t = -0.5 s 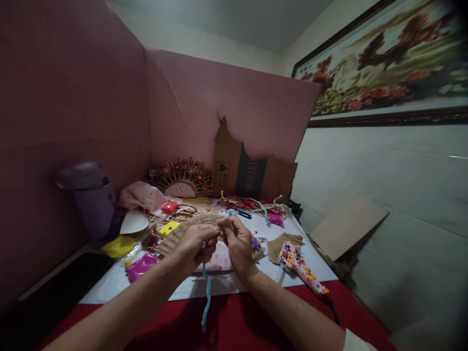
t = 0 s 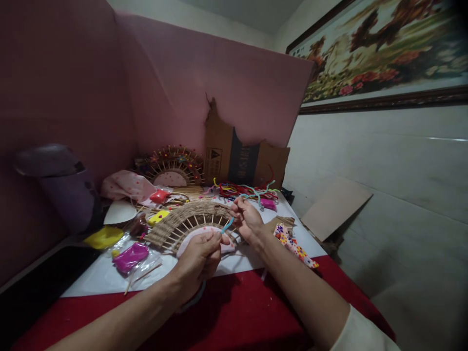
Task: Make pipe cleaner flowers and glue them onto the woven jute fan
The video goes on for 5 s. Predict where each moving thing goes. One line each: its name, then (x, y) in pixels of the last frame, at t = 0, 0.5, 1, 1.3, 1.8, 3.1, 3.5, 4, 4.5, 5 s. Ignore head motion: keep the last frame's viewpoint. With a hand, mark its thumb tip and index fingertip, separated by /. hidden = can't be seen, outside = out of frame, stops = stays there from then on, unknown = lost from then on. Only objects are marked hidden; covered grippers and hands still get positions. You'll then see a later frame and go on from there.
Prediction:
light blue pipe cleaner: (222, 232) (234, 242) (234, 277) (221, 285) (229, 303) (231, 285) (218, 259) (225, 215) (234, 226) (237, 227)
left hand: (227, 235)/(226, 244) (239, 255)/(236, 262) (229, 236)/(229, 249) (244, 272)/(241, 278) (210, 219)/(200, 233) (187, 201)/(186, 210) (172, 194)/(176, 201) (227, 240)/(224, 257) (234, 249)/(229, 265) (231, 245)/(229, 263)
right hand: (235, 195)/(237, 203) (249, 189)/(248, 200) (230, 199)/(229, 210) (226, 201)/(224, 211) (208, 228)/(210, 237) (204, 234)/(203, 241) (202, 234)/(199, 242) (221, 210)/(218, 213) (235, 198)/(233, 203) (246, 194)/(243, 199)

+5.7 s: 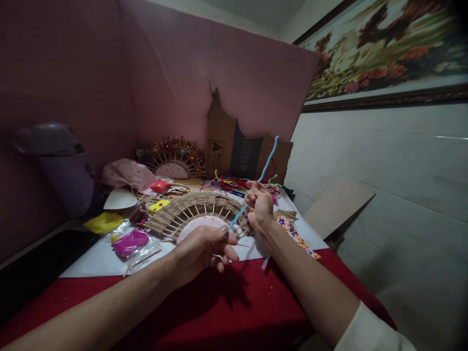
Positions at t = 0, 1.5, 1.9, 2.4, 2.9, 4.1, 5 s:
light blue pipe cleaner: (244, 208) (226, 223) (226, 223) (231, 225) (235, 221) (233, 220) (248, 209)
left hand: (229, 228)/(235, 243) (230, 227)/(229, 236) (234, 227)/(225, 240) (235, 232)/(229, 244) (234, 232)/(233, 243) (234, 232)/(236, 242) (232, 226)/(232, 242)
right hand: (254, 178)/(251, 185) (229, 192)/(229, 196) (232, 191)/(233, 197) (244, 185)/(246, 192) (253, 181)/(251, 189) (258, 179)/(254, 187) (273, 177)/(273, 181)

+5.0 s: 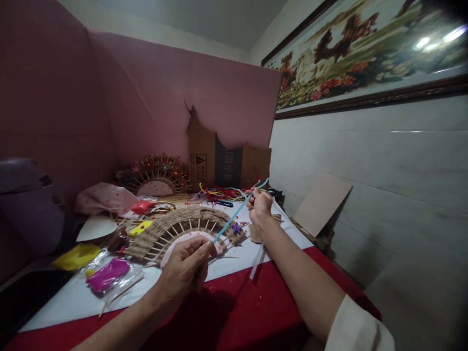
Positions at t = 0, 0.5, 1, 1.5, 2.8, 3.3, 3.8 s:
light blue pipe cleaner: (231, 220) (202, 202) (200, 209) (200, 221) (235, 205) (239, 221) (239, 219)
left hand: (213, 241)/(215, 258) (196, 225)/(198, 233) (197, 226)/(199, 233) (193, 225)/(195, 237) (190, 225)/(188, 229) (200, 236)/(191, 241) (199, 229)/(197, 237)
right hand: (254, 186)/(254, 189) (249, 177)/(243, 180) (207, 219)/(194, 211) (206, 221)/(199, 222) (204, 223)/(198, 228) (200, 229)/(199, 235) (200, 228)/(198, 234)

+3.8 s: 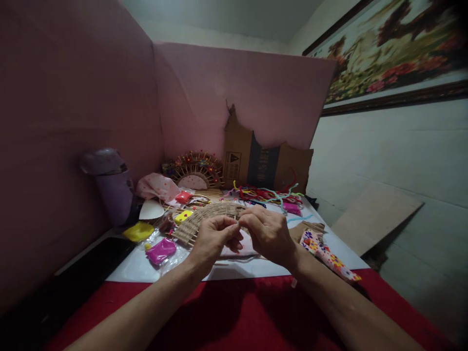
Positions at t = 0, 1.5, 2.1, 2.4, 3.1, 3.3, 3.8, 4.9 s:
light blue pipe cleaner: (288, 219) (293, 227) (285, 229) (285, 230) (285, 227) (282, 230) (287, 229) (283, 231)
left hand: (245, 223)/(240, 230) (244, 225)/(241, 233) (236, 218)/(233, 225) (239, 219)/(236, 227) (239, 218)/(235, 230) (237, 218)/(234, 229) (243, 225)/(238, 231) (238, 219)/(236, 228)

